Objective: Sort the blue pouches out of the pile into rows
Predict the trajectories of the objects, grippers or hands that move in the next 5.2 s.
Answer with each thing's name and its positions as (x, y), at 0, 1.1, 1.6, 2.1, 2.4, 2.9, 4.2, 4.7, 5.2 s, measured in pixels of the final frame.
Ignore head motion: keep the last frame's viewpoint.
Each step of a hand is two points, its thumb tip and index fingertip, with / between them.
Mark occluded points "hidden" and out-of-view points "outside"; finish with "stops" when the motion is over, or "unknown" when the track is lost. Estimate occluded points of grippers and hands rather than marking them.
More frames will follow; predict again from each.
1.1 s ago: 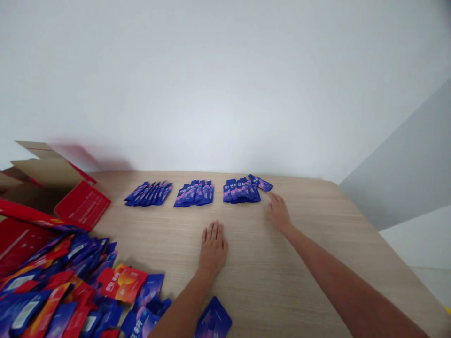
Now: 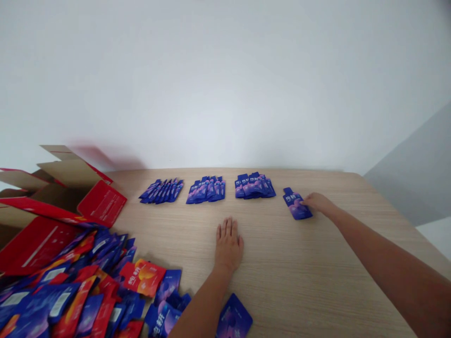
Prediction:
blue pouch: (297, 205) (259, 183) (261, 182) (267, 183) (271, 183) (269, 184) hidden hidden hidden
right hand: (298, 201)/(305, 204) (261, 184)/(263, 185) (262, 181)/(264, 184) unknown

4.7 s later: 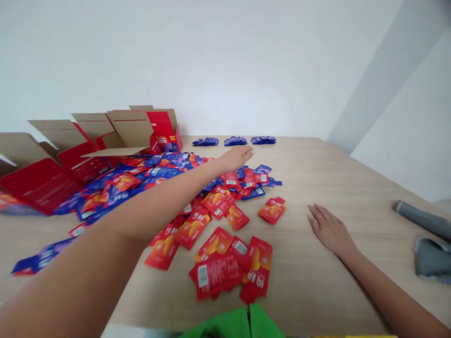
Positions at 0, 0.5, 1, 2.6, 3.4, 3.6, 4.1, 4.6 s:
bunch of red pouches: (231, 266) (234, 257) (214, 234) (220, 244) stops
red pouch: (272, 210) (272, 210) (272, 210) (293, 198) (302, 199) stops
red pouch: hidden hidden hidden (258, 215) (286, 219) (293, 224) stops
left hand: (251, 151)/(251, 148) (266, 325)/(273, 282) (219, 242)/(230, 233) (219, 185)/(219, 173) (226, 185)/(224, 171) (226, 178)/(226, 178) (224, 177)/(221, 173) (230, 176)/(228, 176)
right hand: (311, 213)/(309, 203) (294, 249)/(290, 229) (242, 218)/(233, 214) (274, 199)/(280, 187) (253, 205)/(247, 200) (246, 204)/(239, 200) (257, 200)/(259, 192) (247, 195)/(245, 188)

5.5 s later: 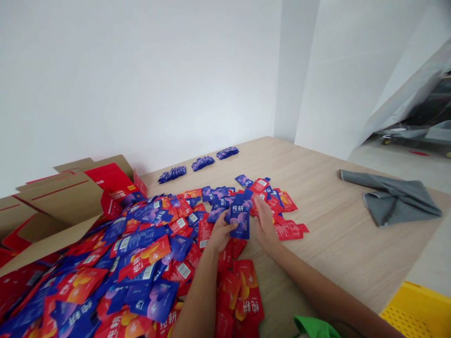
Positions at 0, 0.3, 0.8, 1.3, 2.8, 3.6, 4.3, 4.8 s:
bunch of blue pouches: (240, 219) (255, 226) (253, 226) (255, 228) (261, 225) (264, 222) (268, 216) (271, 227)
blue pouch: (217, 214) (217, 214) (221, 213) (227, 217) hidden hidden hidden hidden
blue pouch: hidden hidden hidden hidden hidden hidden (237, 206) (240, 216)
left hand: (239, 225)/(234, 210) (248, 223)/(248, 221) (221, 215)/(212, 207) (219, 215)/(219, 218) (234, 218)/(234, 211) (246, 226)/(257, 220) (231, 206)/(233, 206) (248, 216)/(246, 222)
right hand: (254, 215)/(252, 198) (254, 211)/(253, 209) (253, 215)/(250, 213) (257, 209)/(250, 208) (264, 204)/(262, 202) (264, 204)/(263, 198) (272, 197)/(272, 198) (268, 205)/(265, 202)

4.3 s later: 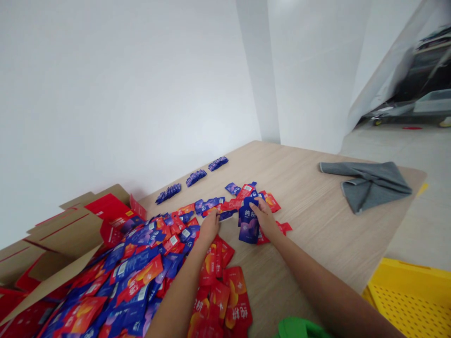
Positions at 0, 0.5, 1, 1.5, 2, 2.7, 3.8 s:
bunch of blue pouches: (249, 222) (247, 232) (247, 234) (243, 230) (244, 234) (243, 239) (239, 239)
blue pouch: (225, 215) (224, 226) (233, 236) hidden hidden hidden hidden
blue pouch: hidden (200, 206) (200, 206) (207, 205) (215, 230) (216, 253) hidden
left hand: (219, 217)/(221, 216) (231, 224)/(230, 230) (232, 220)/(233, 221) (212, 213)/(216, 207) (215, 227)/(224, 229) (230, 234)/(234, 235) (232, 233)/(238, 234)
right hand: (250, 203)/(251, 203) (242, 212)/(241, 209) (241, 212)/(242, 212) (241, 212)/(241, 209) (239, 214)/(241, 213) (240, 214)/(243, 214) (243, 217)/(244, 218)

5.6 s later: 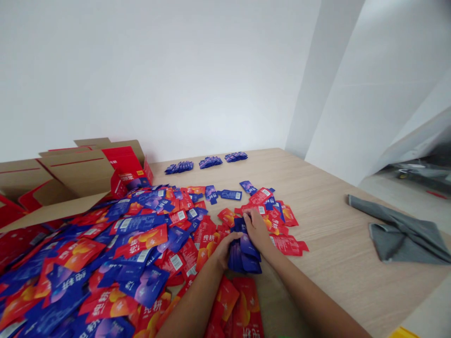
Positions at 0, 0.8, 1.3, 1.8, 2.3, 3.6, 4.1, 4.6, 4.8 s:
bunch of blue pouches: (244, 248) (234, 239) (235, 237) (237, 241) (235, 242) (236, 244) (238, 244) (242, 246) (245, 250)
blue pouch: (230, 195) (226, 194) (242, 204) (235, 226) hidden hidden hidden hidden hidden
blue pouch: (249, 188) (249, 188) (249, 188) (249, 188) (249, 188) (235, 230) (243, 229) hidden hidden
left hand: (240, 232)/(246, 237) (223, 219)/(236, 218) (225, 219)/(235, 220) (228, 222)/(238, 227) stops
right hand: (245, 214)/(242, 214) (233, 200)/(231, 195) (246, 202)/(247, 211) (240, 227)/(236, 221) (243, 209)/(240, 213) (247, 221)/(242, 222) (245, 219)/(240, 214) (246, 238)/(241, 231) (251, 241)/(244, 232)

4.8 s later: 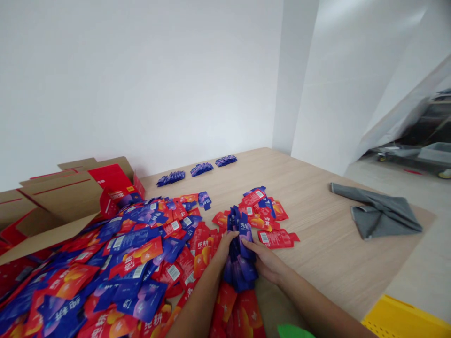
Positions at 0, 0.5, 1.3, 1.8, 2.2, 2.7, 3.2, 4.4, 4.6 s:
bunch of blue pouches: (240, 250) (246, 251) (248, 246) (245, 248) (244, 247) (248, 247) (252, 236) stops
left hand: (240, 232)/(239, 233) (243, 226)/(243, 223) (249, 227)/(247, 223) (247, 229)/(243, 223) (239, 224)/(235, 220) (239, 227)/(236, 222) (235, 225)/(231, 221) (251, 236)/(242, 224) (249, 230)/(242, 222)
right hand: (243, 239)/(237, 233) (248, 240)/(244, 227) (244, 240)/(251, 218) (245, 249)/(248, 219) (242, 248)/(247, 219) (250, 241)/(244, 212) (268, 226)/(269, 199) (256, 221)/(259, 203) (255, 219)/(257, 207)

